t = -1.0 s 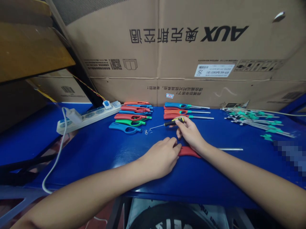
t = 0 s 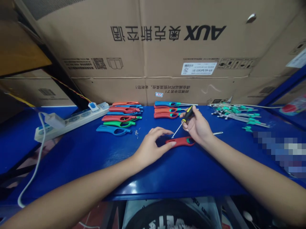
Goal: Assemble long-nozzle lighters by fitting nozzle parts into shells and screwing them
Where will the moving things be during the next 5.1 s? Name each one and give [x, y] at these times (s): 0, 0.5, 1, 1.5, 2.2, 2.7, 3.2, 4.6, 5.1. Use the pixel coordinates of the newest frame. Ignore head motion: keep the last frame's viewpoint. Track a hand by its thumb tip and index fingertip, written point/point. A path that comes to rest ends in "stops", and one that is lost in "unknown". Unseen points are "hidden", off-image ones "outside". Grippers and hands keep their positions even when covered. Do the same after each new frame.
black and yellow screwdriver: [185, 120] [184, 122] [188, 121] [187, 125] [186, 126] [186, 127] [180, 126] [181, 128] [182, 129]
small screw: [173, 137] [172, 139] [174, 142] [178, 146] hidden hidden hidden hidden hidden
left hand: [175, 144]/[174, 135] [174, 140]/[174, 141] [174, 145]/[174, 145] [177, 151]/[178, 149] [173, 151]/[175, 143] [173, 152]/[174, 144] [173, 152]/[172, 146] [175, 153]/[174, 149] [175, 152]/[175, 148]
right hand: [191, 103]/[188, 112] [187, 107]/[187, 112] [188, 111]/[186, 106] [181, 131]/[186, 111] [181, 128]/[189, 110] [181, 131]/[188, 113] [178, 135]/[178, 111] [180, 134]/[176, 113] [184, 131]/[177, 113]

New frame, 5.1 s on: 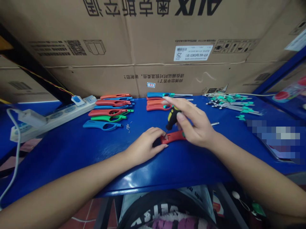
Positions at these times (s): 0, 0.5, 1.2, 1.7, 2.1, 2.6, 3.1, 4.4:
black and yellow screwdriver: [171, 120] [177, 122] [173, 120] [176, 122] [171, 119] [174, 119] [170, 117] [173, 118]
right hand: [174, 122]/[165, 103] [174, 122]/[167, 108] [178, 118]/[166, 102] [175, 119]/[169, 106] [174, 118]/[165, 101] [172, 122]/[165, 108] [174, 116]/[165, 99] [177, 119]/[165, 99]

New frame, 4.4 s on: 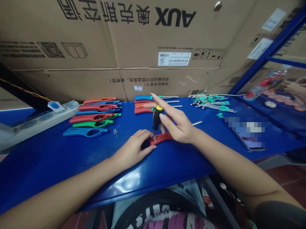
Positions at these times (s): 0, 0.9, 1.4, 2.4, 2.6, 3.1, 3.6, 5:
black and yellow screwdriver: [156, 120] [157, 122] [157, 124] [153, 122] [153, 125] [205, 92] [198, 98] [190, 102]
red long-nozzle lighter: [167, 136] [168, 136] [166, 140] [162, 139] [159, 141] [165, 140] [151, 102] [151, 102]
left hand: [156, 146]/[155, 143] [156, 146]/[155, 143] [154, 146]/[155, 140] [156, 146]/[156, 140] [155, 146]/[156, 140] [150, 145]/[155, 136] [143, 104]/[142, 104] [112, 109]/[104, 110]
right hand: [160, 120]/[148, 103] [159, 121]/[149, 109] [154, 128]/[149, 119] [155, 120]/[141, 113] [149, 126]/[143, 119] [201, 88]/[200, 86] [196, 100]/[194, 96] [190, 103]/[185, 100]

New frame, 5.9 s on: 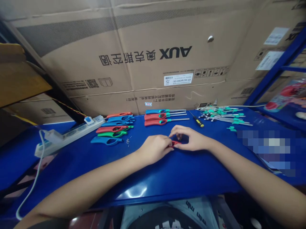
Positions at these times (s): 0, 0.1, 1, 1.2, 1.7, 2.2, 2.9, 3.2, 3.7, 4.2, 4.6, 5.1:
red lighter shell half: [175, 143] [175, 146] [166, 131] [170, 150] [168, 151] [167, 149] stops
red lighter shell half: [173, 142] [154, 138] [159, 142] [159, 139] stops
left hand: [172, 150]/[169, 149] [173, 153]/[172, 149] [155, 145]/[156, 134] [156, 146]/[157, 135] [163, 156]/[164, 145] [158, 154]/[161, 148] [158, 154]/[159, 148] [157, 154]/[159, 148] stops
right hand: [176, 146]/[170, 140] [176, 148]/[172, 144] [179, 128]/[179, 131] [177, 140]/[181, 143] [178, 134]/[177, 133] [213, 116]/[212, 112] [225, 122]/[222, 118] [224, 118]/[223, 115] [220, 109]/[220, 106] [215, 118]/[216, 118] [218, 108]/[218, 107] [217, 112]/[218, 112]

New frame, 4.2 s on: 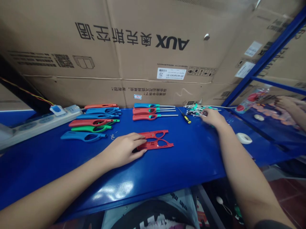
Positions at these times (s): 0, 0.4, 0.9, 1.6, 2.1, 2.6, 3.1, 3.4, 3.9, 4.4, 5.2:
metal nozzle part with wires: hidden hidden hidden [194, 107] [164, 136] [165, 135] [165, 140] [166, 142] [167, 146] stops
left hand: [145, 149]/[147, 143] [145, 149]/[148, 143] [145, 149]/[147, 143] [141, 149]/[145, 144] [147, 144]/[149, 133] [144, 143]/[150, 136] [147, 146]/[151, 142] [146, 143]/[151, 140] [147, 146]/[151, 143] [148, 150]/[150, 145] [148, 150]/[149, 145]
right hand: [200, 116]/[201, 115] [205, 107]/[204, 106] [203, 110]/[203, 111] [189, 107]/[188, 110] [165, 139]/[159, 137] [166, 138]/[164, 136] [168, 142]/[164, 143] [169, 143]/[165, 142] [170, 148]/[171, 147] [172, 146]/[172, 147] [169, 146]/[174, 149]

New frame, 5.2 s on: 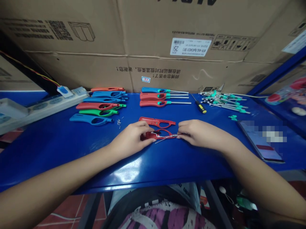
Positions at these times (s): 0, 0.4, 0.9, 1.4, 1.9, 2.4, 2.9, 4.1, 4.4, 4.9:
metal nozzle part with wires: [175, 135] [175, 135] [175, 136] [175, 136] [169, 137] stops
left hand: [155, 139]/[156, 133] [153, 139]/[158, 133] [153, 142]/[157, 130] [153, 143]/[155, 131] [153, 141]/[158, 135] [153, 142]/[158, 136] [154, 142]/[156, 139] [152, 144]/[162, 140] [152, 145]/[161, 140] [152, 144]/[159, 138]
right hand: [178, 136]/[183, 140] [179, 136]/[183, 136] [180, 136]/[185, 137] [178, 136]/[184, 137] [172, 144]/[159, 133] [169, 146]/[158, 136] [171, 142]/[168, 141] [172, 139]/[169, 141] [173, 142]/[167, 139] [172, 143]/[165, 140]

